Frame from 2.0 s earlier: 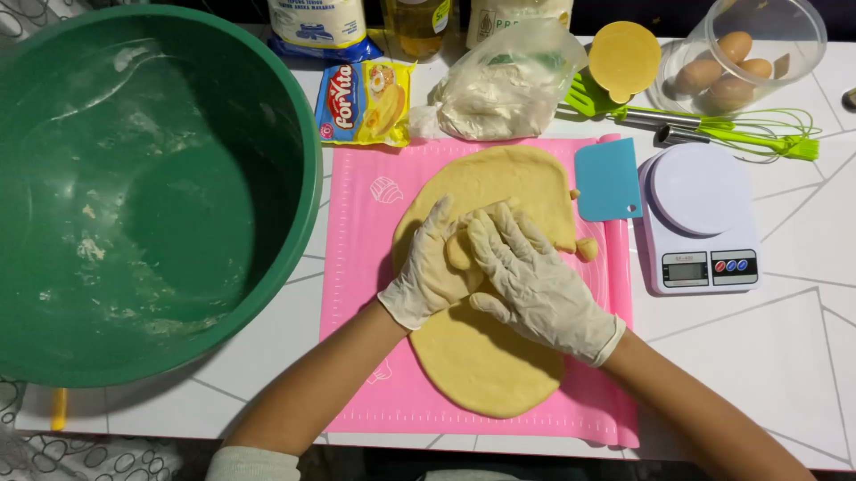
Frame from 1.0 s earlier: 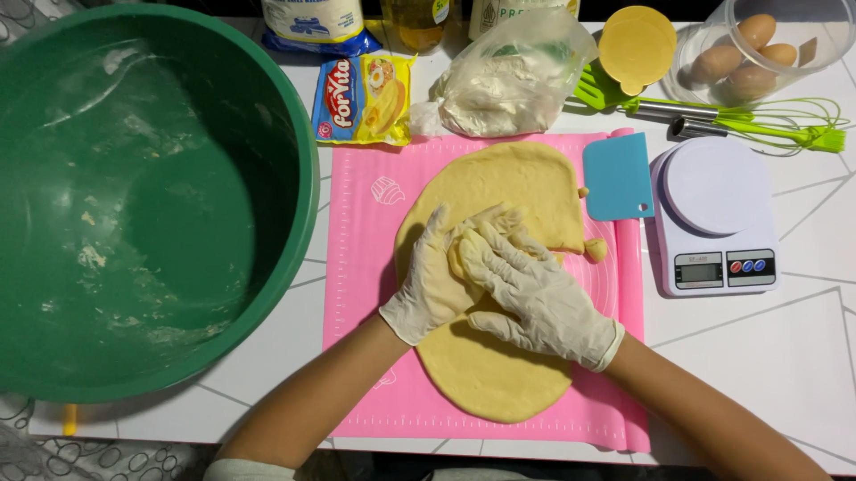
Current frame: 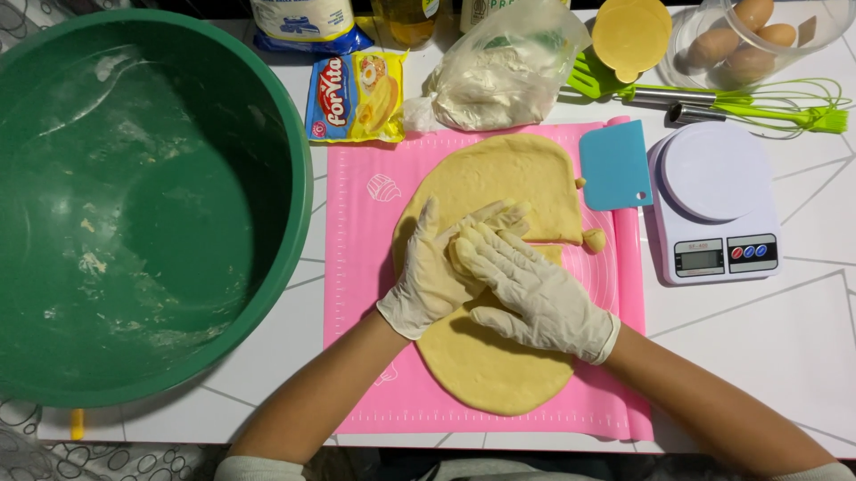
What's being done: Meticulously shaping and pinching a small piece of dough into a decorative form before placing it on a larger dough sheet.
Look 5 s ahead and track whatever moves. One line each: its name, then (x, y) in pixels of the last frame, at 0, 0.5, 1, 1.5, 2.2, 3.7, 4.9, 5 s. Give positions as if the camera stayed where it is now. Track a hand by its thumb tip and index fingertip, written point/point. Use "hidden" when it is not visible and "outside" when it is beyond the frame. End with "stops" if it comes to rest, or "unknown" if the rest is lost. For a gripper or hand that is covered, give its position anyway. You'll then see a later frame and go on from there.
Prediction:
left hand: (429, 184)/(511, 187) (425, 186)/(506, 195) (434, 202)/(509, 206) (418, 199)/(501, 199) (406, 193)/(473, 214) (421, 200)/(481, 212) (428, 202)/(475, 220) (434, 208)/(478, 223)
right hand: (468, 319)/(460, 253) (464, 329)/(451, 263) (459, 335)/(445, 274) (461, 319)/(452, 260) (467, 303)/(459, 256) (455, 318)/(435, 264) (463, 308)/(459, 241) (464, 311)/(461, 242)

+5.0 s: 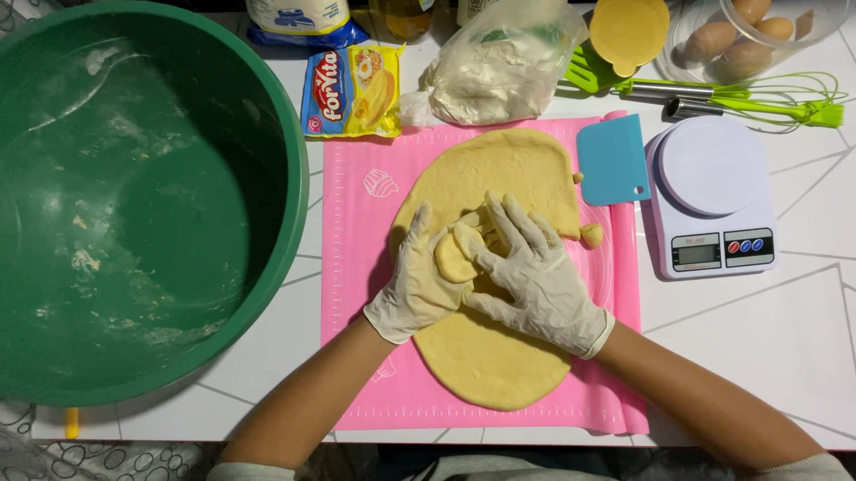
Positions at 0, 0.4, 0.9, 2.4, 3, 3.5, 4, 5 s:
right hand: (463, 305)/(461, 236) (458, 317)/(447, 248) (451, 315)/(432, 270) (456, 306)/(452, 240) (466, 299)/(463, 243) (461, 300)/(457, 259) (458, 313)/(445, 270) (457, 299)/(449, 250)

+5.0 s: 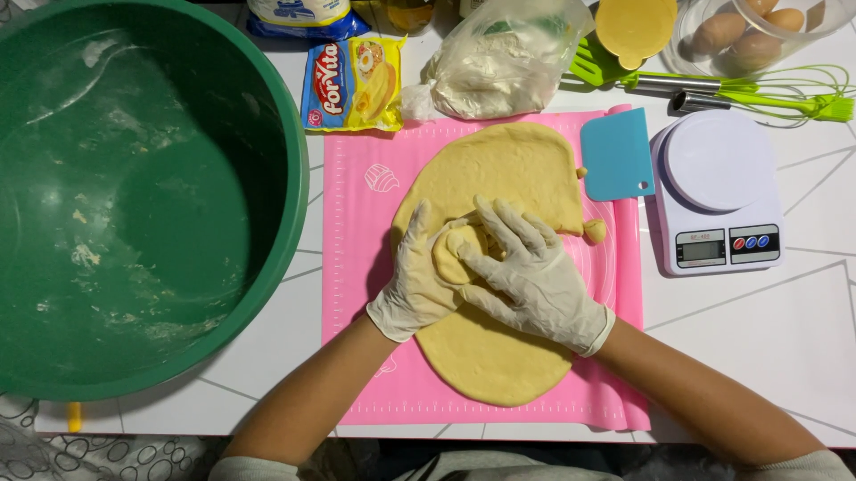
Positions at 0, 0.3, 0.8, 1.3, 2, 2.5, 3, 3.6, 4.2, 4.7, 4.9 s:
left hand: (429, 191)/(490, 202) (435, 181)/(460, 234) (444, 187)/(502, 221) (434, 187)/(508, 201) (417, 186)/(502, 196) (427, 188)/(496, 202) (424, 186)/(490, 205) (430, 184)/(491, 206) (431, 184)/(504, 188) (422, 181)/(492, 192) (420, 181)/(492, 195)
right hand: (458, 294)/(450, 246) (462, 294)/(454, 240) (457, 310)/(446, 252) (454, 307)/(439, 261) (451, 312)/(436, 268) (456, 310)/(442, 261) (471, 288)/(464, 225) (467, 290)/(461, 233) (464, 292)/(457, 233) (464, 302)/(451, 261) (479, 292)/(468, 264)

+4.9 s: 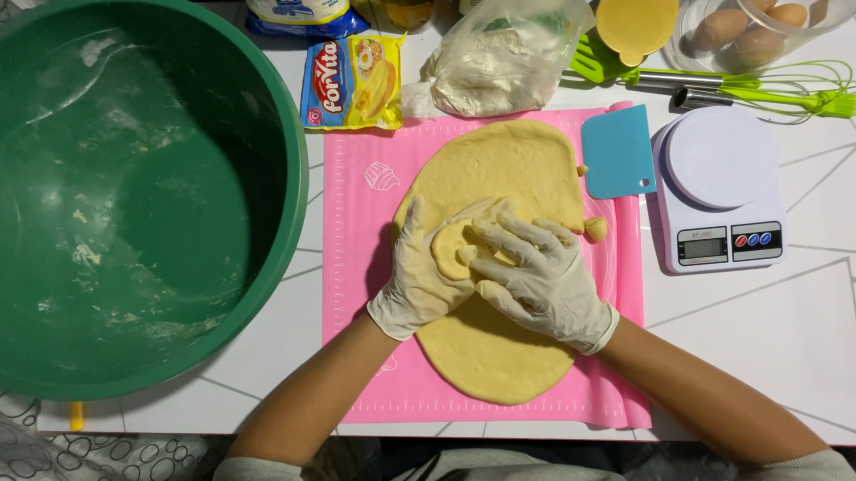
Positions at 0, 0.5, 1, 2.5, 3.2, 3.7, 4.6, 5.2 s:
left hand: (416, 180)/(488, 194) (417, 186)/(491, 207) (424, 197)/(491, 192) (436, 184)/(474, 207) (440, 190)/(492, 207) (433, 187)/(479, 208) (392, 188)/(423, 200) (425, 176)/(478, 195)
right hand: (475, 290)/(464, 263) (484, 270)/(471, 238) (462, 294)/(458, 220) (461, 298)/(454, 225) (464, 295)/(455, 223) (463, 316)/(446, 250) (464, 308)/(448, 246) (469, 297)/(456, 237)

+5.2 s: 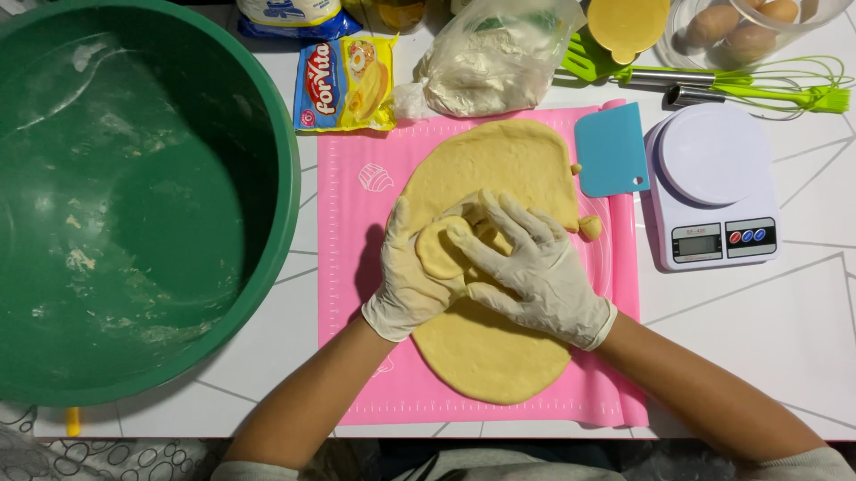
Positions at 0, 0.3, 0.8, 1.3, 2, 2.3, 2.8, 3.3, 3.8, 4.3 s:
small piece of yellow dough: (443, 249) (444, 246) (448, 248) (450, 251) (455, 256) (458, 259) (458, 259) (454, 253) (459, 258) (469, 266)
left hand: (418, 173)/(472, 192) (417, 178)/(476, 197) (416, 188)/(492, 192) (421, 183)/(485, 205) (423, 201)/(486, 210) (431, 195)/(497, 206) (433, 195)/(493, 210) (420, 178)/(501, 190) (428, 191)/(494, 207) (441, 203)/(490, 211)
right hand: (464, 295)/(451, 235) (466, 288)/(453, 239) (478, 276)/(466, 228) (459, 292)/(450, 231) (456, 305)/(441, 240) (457, 309)/(441, 245) (458, 306)/(446, 239) (450, 316)/(427, 279) (458, 291)/(445, 235) (464, 280)/(456, 212)

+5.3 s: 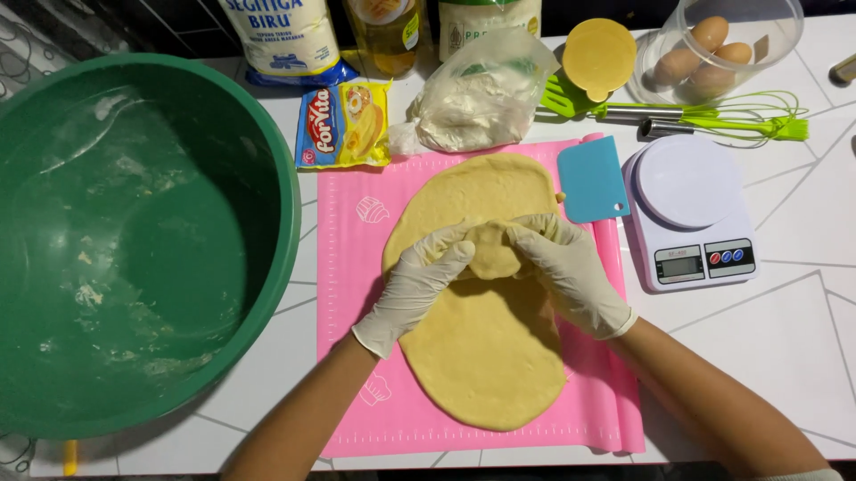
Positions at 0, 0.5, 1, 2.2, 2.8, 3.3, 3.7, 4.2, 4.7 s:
left hand: (475, 242)/(474, 218) (497, 244)/(488, 228) (484, 235)/(481, 220) (495, 246)/(489, 233) (495, 251)/(493, 241) (486, 252)/(485, 242) (501, 243)/(497, 229) (491, 235)/(491, 223) (479, 230)/(474, 218)
right hand: (508, 237)/(510, 229) (477, 245)/(485, 227) (484, 240)/(489, 210) (490, 235)/(489, 215) (488, 253)/(484, 230) (491, 248)/(493, 216) (489, 240)/(495, 204) (486, 247)/(496, 215) (481, 244)/(491, 201)

